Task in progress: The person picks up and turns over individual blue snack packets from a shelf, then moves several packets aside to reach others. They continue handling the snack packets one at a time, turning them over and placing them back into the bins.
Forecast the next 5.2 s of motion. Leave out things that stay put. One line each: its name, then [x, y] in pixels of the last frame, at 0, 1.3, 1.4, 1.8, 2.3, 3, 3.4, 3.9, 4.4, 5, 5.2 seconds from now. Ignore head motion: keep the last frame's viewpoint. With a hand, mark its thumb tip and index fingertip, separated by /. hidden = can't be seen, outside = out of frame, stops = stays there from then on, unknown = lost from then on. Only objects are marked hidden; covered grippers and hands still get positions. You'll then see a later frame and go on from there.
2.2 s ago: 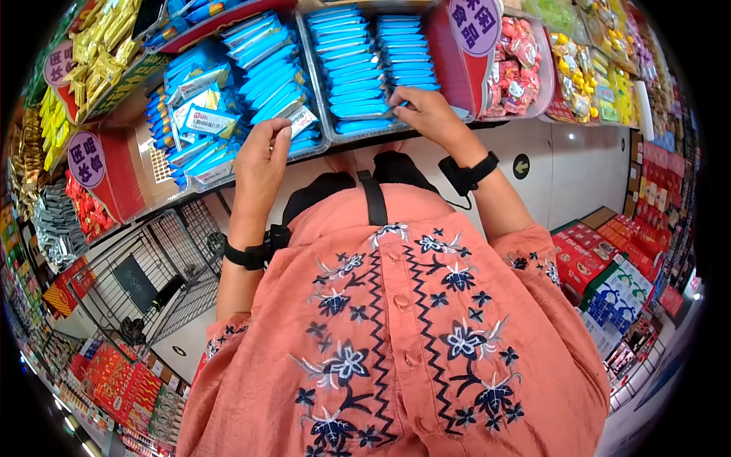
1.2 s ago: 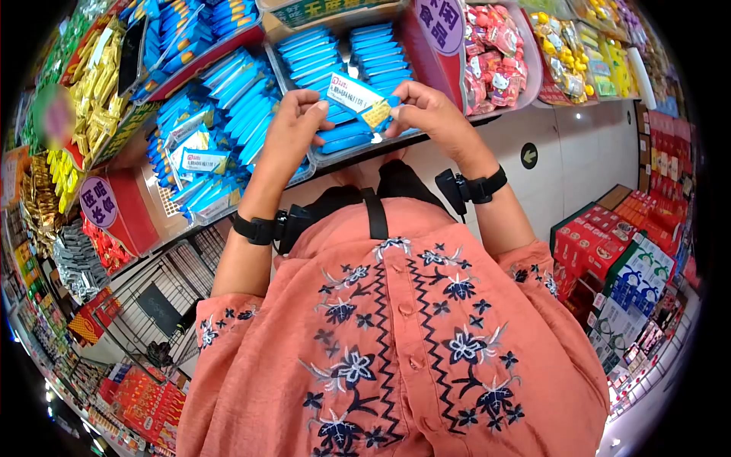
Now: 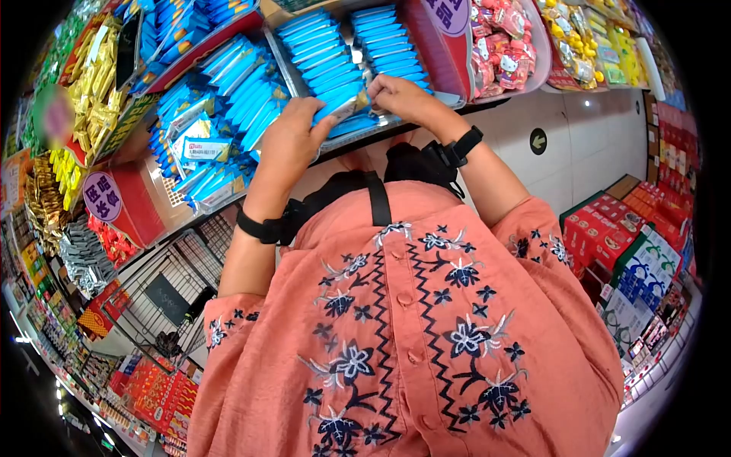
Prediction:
blue and white snack packet: hidden hidden hidden hidden hidden [260, 126] [259, 127] [259, 113] [303, 81] [360, 40] [372, 13]
left hand: [331, 120]/[319, 107] [334, 119]/[340, 112] [335, 119]/[340, 112] [315, 129]/[307, 120] [242, 142]/[235, 137] [250, 127]/[240, 122] [257, 148]/[244, 137] [230, 123]/[243, 120] [262, 85]/[275, 88] [342, 45]/[332, 40] [353, 16]/[343, 10]
right hand: [375, 99]/[370, 98] [366, 109]/[371, 88] [363, 112]/[367, 91] [344, 94]/[356, 74] [334, 70]/[350, 46] [371, 80]/[378, 59] [337, 91]/[341, 70] [283, 85]/[278, 82] [340, 63]/[334, 61] [395, 33]/[388, 29] [407, 25]/[404, 21]

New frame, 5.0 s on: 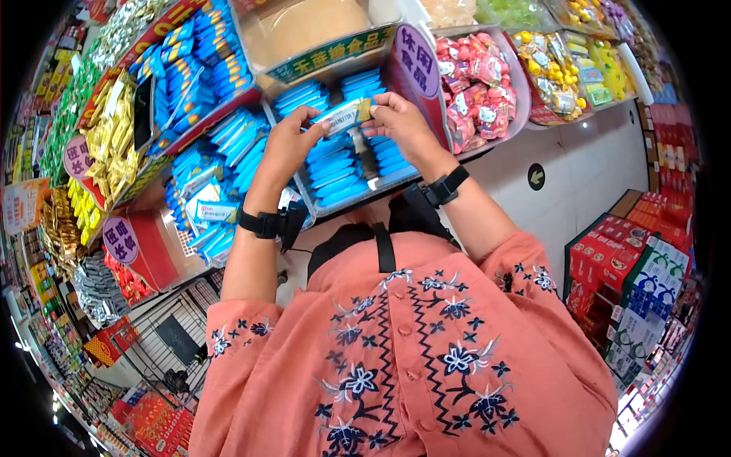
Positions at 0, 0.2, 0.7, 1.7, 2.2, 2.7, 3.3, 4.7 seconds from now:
blue and white snack packet: [343, 117] [354, 86] [365, 71] [356, 73] [372, 100] [377, 101] hidden hidden
left hand: [326, 123]/[319, 118] [337, 91]/[329, 84] [351, 77]/[340, 72] [345, 84]/[339, 77] [359, 107]/[355, 100] [360, 110]/[361, 106] [361, 104]/[363, 98] [282, 179]/[278, 178]
right hand: [372, 107]/[368, 102] [386, 95]/[385, 89] [376, 95]/[373, 91] [379, 111]/[377, 106] [385, 113]/[383, 108] [387, 116]/[384, 107] [385, 118]/[384, 108] [355, 131]/[352, 120]

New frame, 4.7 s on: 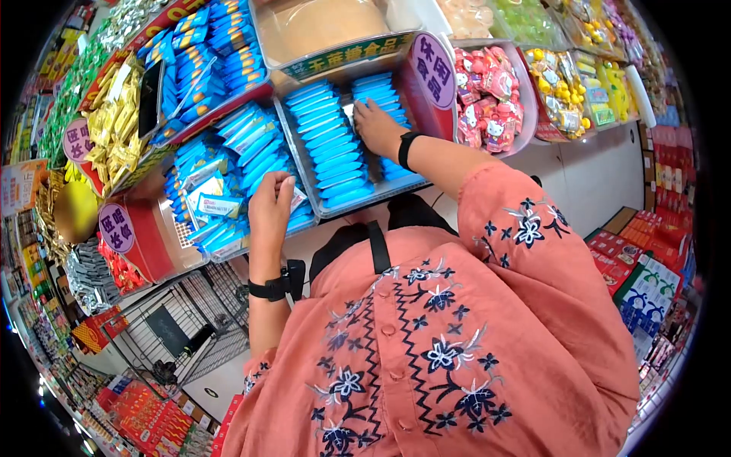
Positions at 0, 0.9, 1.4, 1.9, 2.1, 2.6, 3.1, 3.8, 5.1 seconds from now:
blue and white snack packet: hidden [265, 179] [268, 180] [262, 184] [268, 178] [301, 163] [342, 129] [379, 75] [383, 70]
left hand: [291, 179]/[287, 177] [253, 192]/[244, 185] [262, 201]/[250, 192] [246, 194]/[241, 183] [239, 186]/[244, 177] [267, 166]/[272, 159] [327, 131]/[321, 121] [369, 79]/[362, 72] [382, 83]/[374, 70]
right hand: [364, 135]/[361, 123] [354, 115]/[350, 110] [297, 165]/[291, 153] [274, 163]/[280, 162] [277, 153]/[283, 153] [314, 135]/[320, 139] [368, 107]/[370, 111] [399, 111]/[400, 102] [392, 127]/[390, 123]

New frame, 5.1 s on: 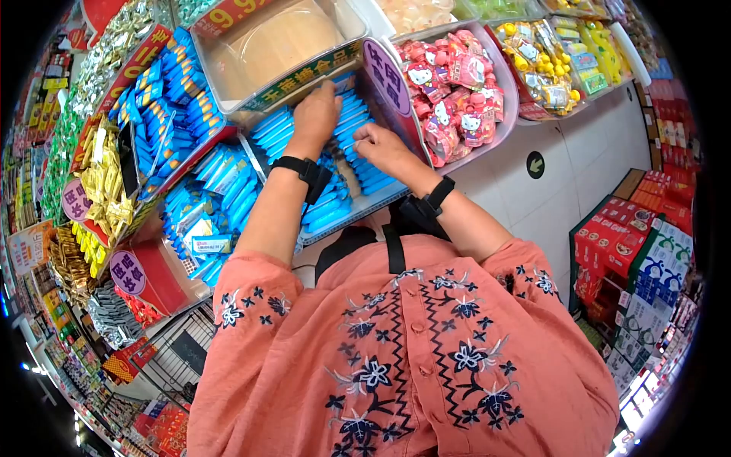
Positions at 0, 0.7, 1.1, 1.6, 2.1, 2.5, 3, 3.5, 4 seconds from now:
blue and white snack packet: [266, 237] [266, 237] [266, 237] [260, 238] [271, 238] [262, 221] [296, 178] [328, 107] [342, 87]
left hand: [340, 99]/[330, 87] [223, 182]/[217, 174] [245, 249]/[231, 239] [254, 259]/[246, 246] [278, 257]/[262, 244] [252, 237]/[251, 225] [269, 190]/[274, 180] [312, 116]/[304, 106] [331, 98]/[321, 88]
right hand: [357, 145]/[356, 138] [332, 149]/[331, 145] [275, 194]/[274, 189] [266, 222]/[263, 210] [267, 228]/[263, 217] [263, 207]/[266, 193] [308, 162]/[312, 159] [356, 136]/[363, 114] [365, 143]/[363, 133]

